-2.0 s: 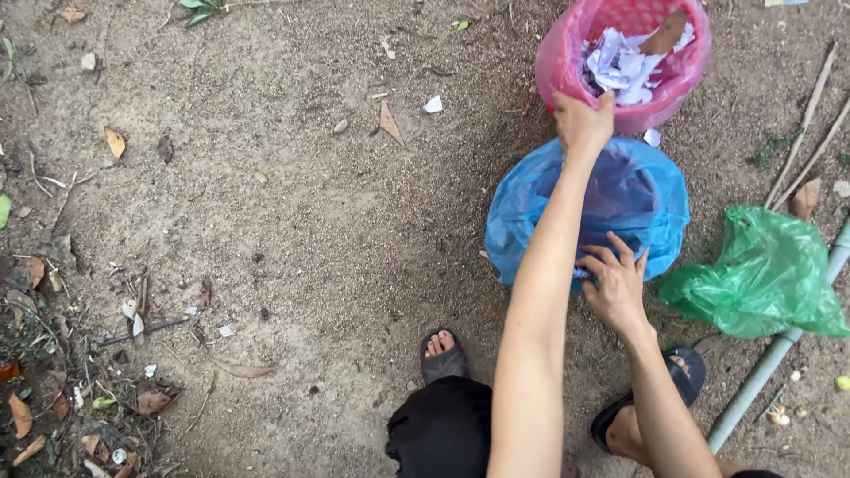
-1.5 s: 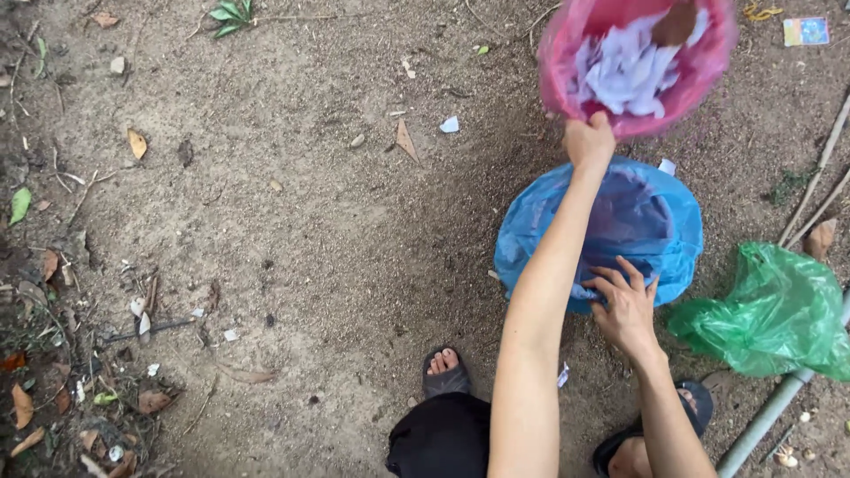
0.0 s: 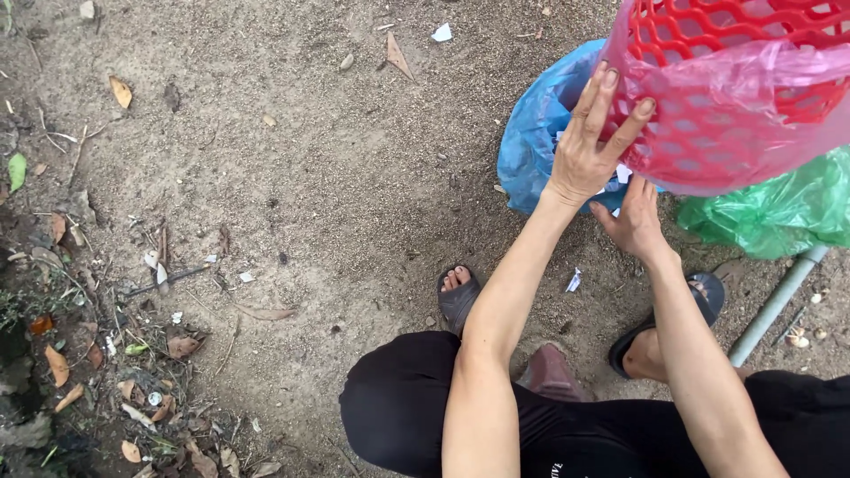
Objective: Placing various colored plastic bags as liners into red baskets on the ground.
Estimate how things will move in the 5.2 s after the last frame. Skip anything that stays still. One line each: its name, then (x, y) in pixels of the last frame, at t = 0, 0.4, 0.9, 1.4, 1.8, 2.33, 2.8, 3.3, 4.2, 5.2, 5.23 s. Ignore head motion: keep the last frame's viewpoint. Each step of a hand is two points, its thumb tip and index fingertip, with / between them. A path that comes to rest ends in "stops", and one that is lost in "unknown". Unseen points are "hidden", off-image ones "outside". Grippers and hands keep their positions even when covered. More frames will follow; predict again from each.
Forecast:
red plastic mesh basket: (737, 80) (564, 38) (464, 86) (461, 89) (461, 89) (461, 89) (461, 89) (461, 89) (483, 114) (622, 134) (622, 134)
pink plastic bag: (733, 106) (564, 44) (464, 86) (461, 89) (461, 89) (461, 89) (461, 89) (461, 89) (482, 118) (619, 136) (620, 137)
basket lined with blue bag: (564, 130) (564, 130) (564, 130) (564, 130) (619, 130) (639, 154) (631, 131) (658, 85) outside (638, 22) (638, 22)
pile of white paper scraps: hidden (614, 137) (614, 137) (614, 137) (614, 137) (616, 163) (618, 146) (652, 125) (666, 5) stops
left hand: (624, 120)/(651, 102) (534, 108)/(498, 73) (481, 135)/(473, 129) (589, 165)/(533, 137) (580, 169)/(534, 145) (562, 175)/(539, 147) (556, 157)/(538, 121) (587, 137)/(558, 95) (525, 175)/(522, 163) (599, 204)/(606, 171) (611, 207)/(615, 167)
right hand: (592, 208)/(636, 163) (593, 209)/(640, 162) (597, 209)/(642, 161) (625, 192)/(654, 154) (585, 188)/(587, 171) (718, 163)/(747, 140) (697, 154)/(668, 148) (676, 173)/(673, 167) (671, 63)/(650, 66) (725, 152)/(700, 144) (725, 157)/(699, 148)

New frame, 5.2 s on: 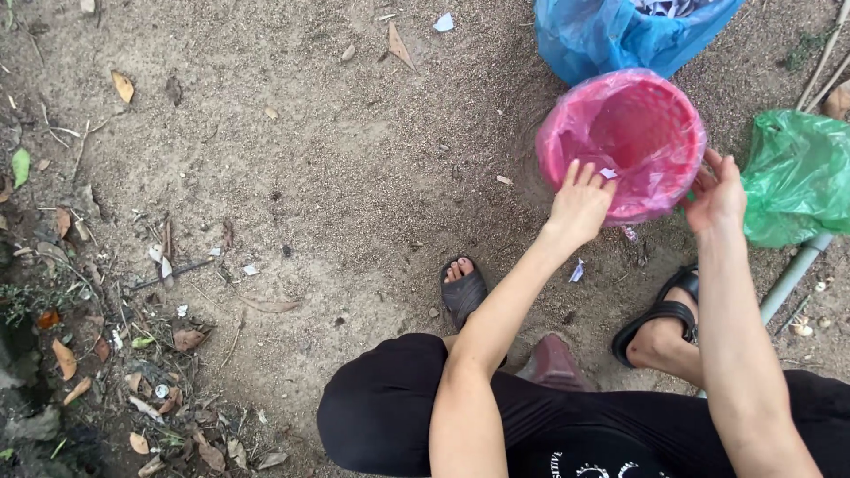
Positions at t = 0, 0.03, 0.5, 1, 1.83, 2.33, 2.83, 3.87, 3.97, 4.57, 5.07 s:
red plastic mesh basket: (623, 145) (623, 146) (627, 164) (629, 173) stops
pink plastic bag: (620, 145) (620, 146) (625, 163) (627, 169) (628, 156) (576, 97) (408, 115) (397, 141) stops
green plastic bag: (796, 178) (796, 178) (796, 178) (796, 178) (796, 178) (796, 178) (796, 178) (775, 159) (774, 158) (625, 152) (693, 134)
left hand: (600, 213)/(607, 178) (612, 216)/(616, 175) (578, 186)/(527, 160) (566, 200)/(543, 170) (579, 179)/(530, 156) (456, 113)/(449, 89) (447, 168)/(402, 155) (565, 134)/(559, 119) (570, 132)/(570, 122) (537, 157)/(529, 142) (547, 151)/(546, 123)
right hand: (731, 157)/(704, 148) (730, 161)/(704, 152) (686, 181)/(662, 170) (686, 188)/(692, 167) (643, 193)/(690, 139) (589, 211)/(630, 173) (699, 181)/(694, 169) unknown

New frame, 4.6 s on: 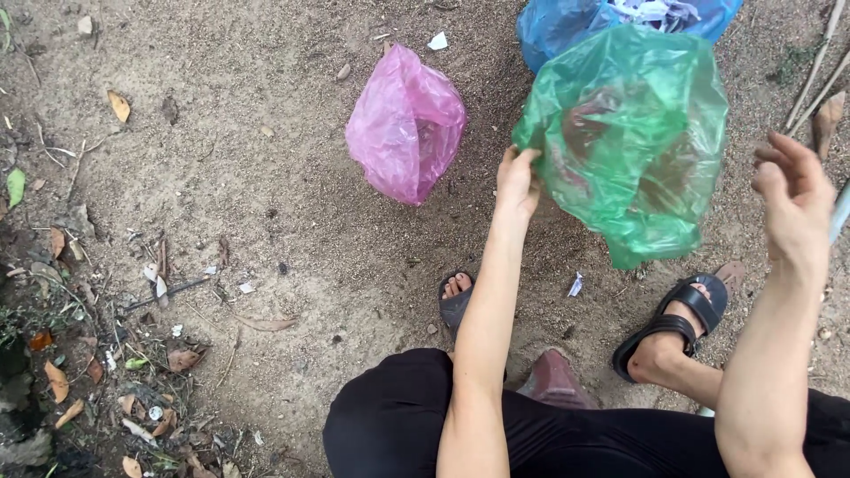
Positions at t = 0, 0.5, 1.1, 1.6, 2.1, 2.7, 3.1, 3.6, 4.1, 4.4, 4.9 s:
basket lined with blue bag: (622, 19) (622, 19) (622, 19) (622, 19) (622, 19) (622, 19) (622, 19) (622, 19) (622, 19) outside outside
green plastic bag: (627, 141) (693, 121) (629, 145) (622, 147) (608, 169) (609, 173) (606, 162) (621, 156) (614, 175) stops
pile of white paper scraps: (655, 13) (655, 13) (655, 13) (655, 13) (655, 13) (655, 13) (655, 13) (655, 13) (655, 13) outside outside
left hand: (539, 151)/(532, 137) (550, 143)/(549, 117) (532, 156)/(520, 140) (538, 159)/(525, 134) (489, 177)/(466, 168) (604, 195)/(600, 169) (650, 154)/(658, 137) (580, 176)/(589, 124) (582, 185)/(575, 156) (573, 188)/(568, 162) (573, 190)/(567, 162)
right hand: (764, 169)/(773, 139) (800, 162)/(799, 169) (758, 156)/(719, 147) (726, 163)/(690, 161) (757, 170)/(753, 156) (663, 191)/(705, 152) (658, 189)/(698, 143) (606, 201)/(609, 193) (733, 45)/(722, 57) (697, 45)/(674, 67) (706, 61)/(704, 68)

